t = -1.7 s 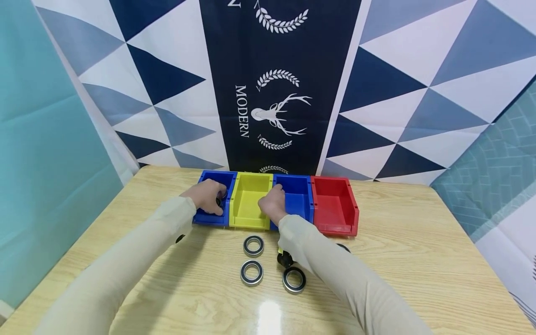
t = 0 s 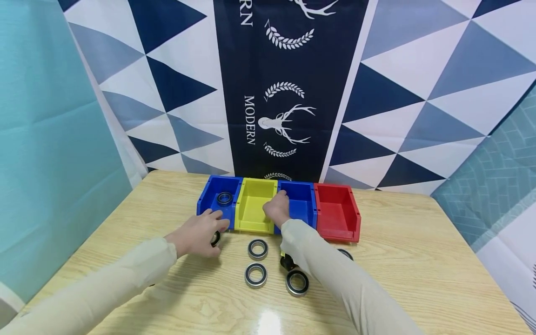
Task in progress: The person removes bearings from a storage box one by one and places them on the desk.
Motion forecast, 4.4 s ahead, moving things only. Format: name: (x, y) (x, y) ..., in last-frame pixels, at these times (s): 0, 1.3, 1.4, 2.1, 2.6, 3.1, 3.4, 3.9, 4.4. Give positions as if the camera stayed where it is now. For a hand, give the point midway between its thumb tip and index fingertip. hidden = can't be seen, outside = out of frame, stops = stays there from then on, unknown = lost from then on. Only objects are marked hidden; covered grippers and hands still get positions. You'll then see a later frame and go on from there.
left hand: (231, 241) (234, 246) (233, 246) (235, 232) (234, 213) (237, 203) (240, 198) stops

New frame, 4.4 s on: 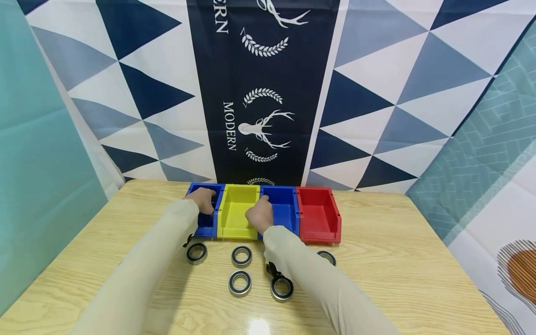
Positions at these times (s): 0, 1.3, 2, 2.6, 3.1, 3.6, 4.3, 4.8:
black and silver ball bearing: (213, 200) hidden hidden hidden (195, 226) (190, 250) (193, 276) (189, 278)
left hand: (222, 202) (224, 200) (216, 210) (211, 218) (206, 232) (203, 256) (207, 281) (204, 283)

